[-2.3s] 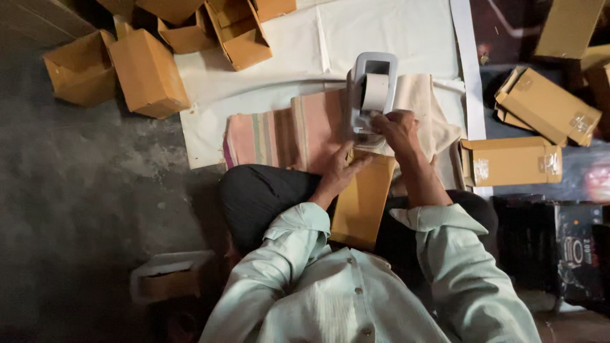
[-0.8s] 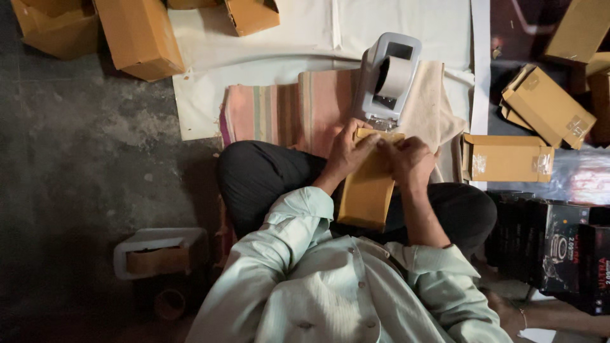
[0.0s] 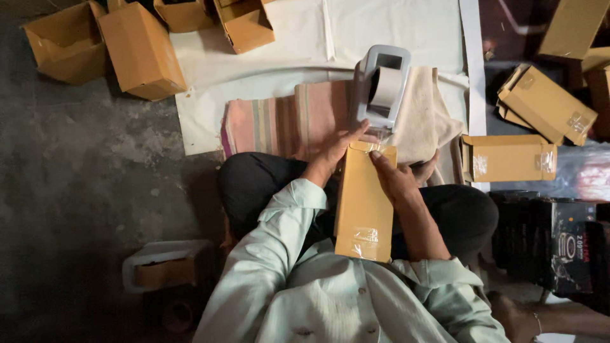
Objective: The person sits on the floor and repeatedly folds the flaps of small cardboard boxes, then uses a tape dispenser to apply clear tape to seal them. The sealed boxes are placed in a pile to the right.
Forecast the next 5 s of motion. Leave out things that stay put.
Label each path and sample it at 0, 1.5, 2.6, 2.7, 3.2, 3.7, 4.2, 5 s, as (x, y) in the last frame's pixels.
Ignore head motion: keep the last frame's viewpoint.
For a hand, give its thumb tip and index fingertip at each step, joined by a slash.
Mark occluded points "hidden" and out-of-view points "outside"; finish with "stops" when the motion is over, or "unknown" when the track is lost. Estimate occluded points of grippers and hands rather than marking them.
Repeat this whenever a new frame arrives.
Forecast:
small brown cardboard box: (366, 202) (365, 218) (365, 177) (366, 179) (369, 171) (366, 171) (365, 176) (364, 176)
left hand: (363, 128)/(374, 143) (371, 174)/(371, 166) (316, 157)/(312, 155) (317, 161)/(314, 157) (314, 167)/(316, 167) (309, 166)/(314, 163) (315, 166)/(317, 164) (318, 164)/(319, 163)
right hand: (381, 155)/(392, 156) (368, 196)/(375, 181) (396, 178)/(461, 158) (402, 177)/(459, 158) (412, 171)/(423, 173) (429, 159)/(416, 173) (406, 167)/(419, 154) (406, 163)/(420, 146)

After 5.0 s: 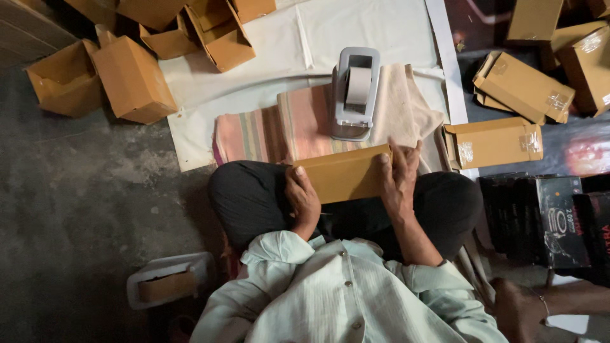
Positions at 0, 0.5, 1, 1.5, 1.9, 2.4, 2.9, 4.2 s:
small brown cardboard box: (344, 174) (349, 170) (350, 161) (345, 166) (346, 167) (346, 167) (353, 164) (360, 153)
left hand: (299, 169)/(302, 168) (310, 155)/(310, 146) (317, 142)/(312, 135) (403, 206)/(389, 155) (371, 192)/(358, 137) (359, 202)/(369, 137) (344, 170)/(322, 137) (359, 182)/(337, 130)
right hand: (381, 156)/(392, 138) (394, 143)/(380, 145) (386, 146)/(385, 136) (399, 144)/(383, 138) (394, 150)/(380, 141) (378, 153)/(381, 142) (387, 146)/(385, 139) (387, 136)/(393, 127)

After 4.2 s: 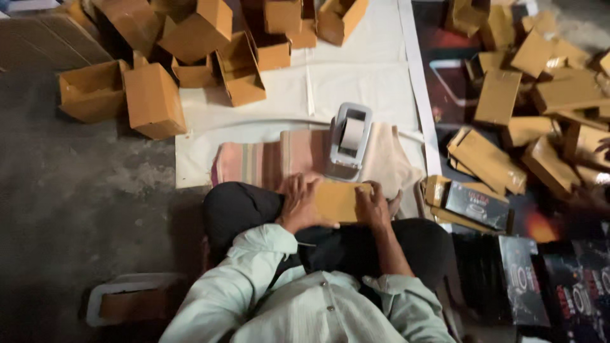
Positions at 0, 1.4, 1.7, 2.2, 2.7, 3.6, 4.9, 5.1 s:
small brown cardboard box: (336, 201) (327, 205) (332, 206) (333, 206) (333, 207) (497, 125) hidden hidden
left hand: (334, 225)/(320, 177) (363, 221)/(354, 183) (353, 230)/(344, 181) (339, 231)/(331, 184) (335, 219)/(319, 186) (321, 201)/(324, 199) (353, 221)/(338, 220) (353, 220)/(339, 220)
right hand: (360, 190)/(365, 184) (358, 199)/(354, 189) (360, 192)/(360, 186) (353, 195)/(358, 186) (359, 195)/(358, 187) (499, 169)/(485, 178) (418, 179)/(423, 169) (418, 174)/(427, 158)

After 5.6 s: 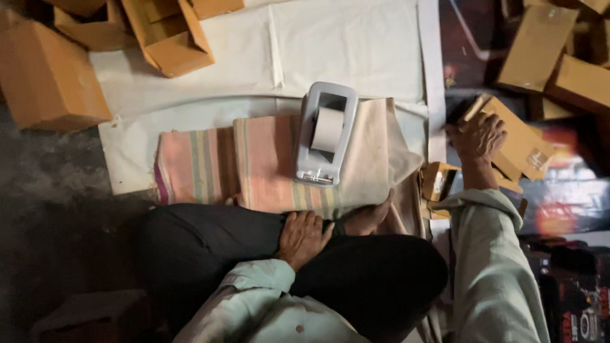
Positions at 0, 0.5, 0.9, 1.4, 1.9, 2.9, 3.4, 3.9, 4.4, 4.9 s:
small brown cardboard box: (510, 138) (558, 117) (379, 276) (283, 297) (281, 292) (293, 294) (290, 297) (293, 302) (299, 291) (299, 281)
left hand: (332, 226)/(317, 222) (335, 228)/(320, 222) (351, 265)/(344, 236) (285, 238)/(253, 202) (277, 233)/(263, 199) (281, 232)/(287, 230) (280, 224)/(282, 210) (300, 236)/(297, 230) (309, 240)/(304, 219) (310, 220)/(306, 207)
right hand: (449, 129)/(481, 119) outside (417, 285)/(410, 263) (307, 249)/(334, 212) (304, 241)/(324, 206) (328, 207)/(328, 210) (314, 250)/(321, 239) (329, 240)/(338, 233) (319, 237)/(330, 226) (342, 183)/(353, 173)

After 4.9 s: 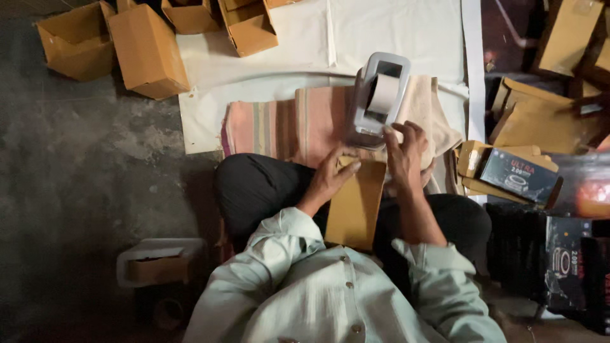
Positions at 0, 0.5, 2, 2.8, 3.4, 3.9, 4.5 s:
small brown cardboard box: (356, 203) (364, 196) (364, 209) (357, 217) (355, 224) (355, 219) (356, 176)
left hand: (359, 167)/(354, 157) (371, 156)/(366, 143) (350, 128)/(368, 136) (377, 151)/(375, 156) (361, 184)/(351, 152) (363, 202)/(354, 185) (305, 156)/(302, 154)
right hand: (387, 135)/(397, 127) (385, 120)/(399, 119) (392, 162)/(401, 150) (369, 167)/(368, 173) (352, 206)/(363, 193) (350, 218)/(358, 194) (401, 176)/(438, 159)

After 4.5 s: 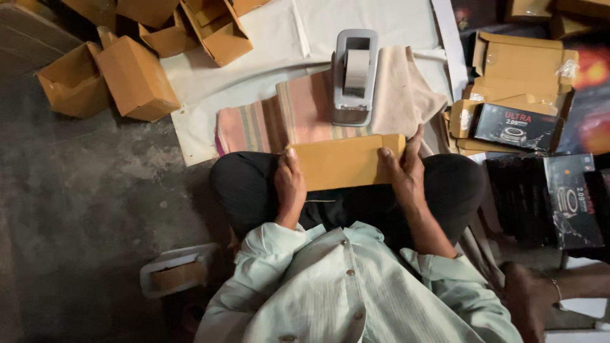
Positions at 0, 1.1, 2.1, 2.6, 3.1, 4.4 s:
left hand: (293, 152)/(292, 151) (300, 168)/(295, 152) stops
right hand: (387, 154)/(421, 131) (392, 149)/(396, 137) (413, 132)/(398, 124) (408, 126)/(403, 132) (397, 131)/(397, 133) (378, 140)/(391, 142)

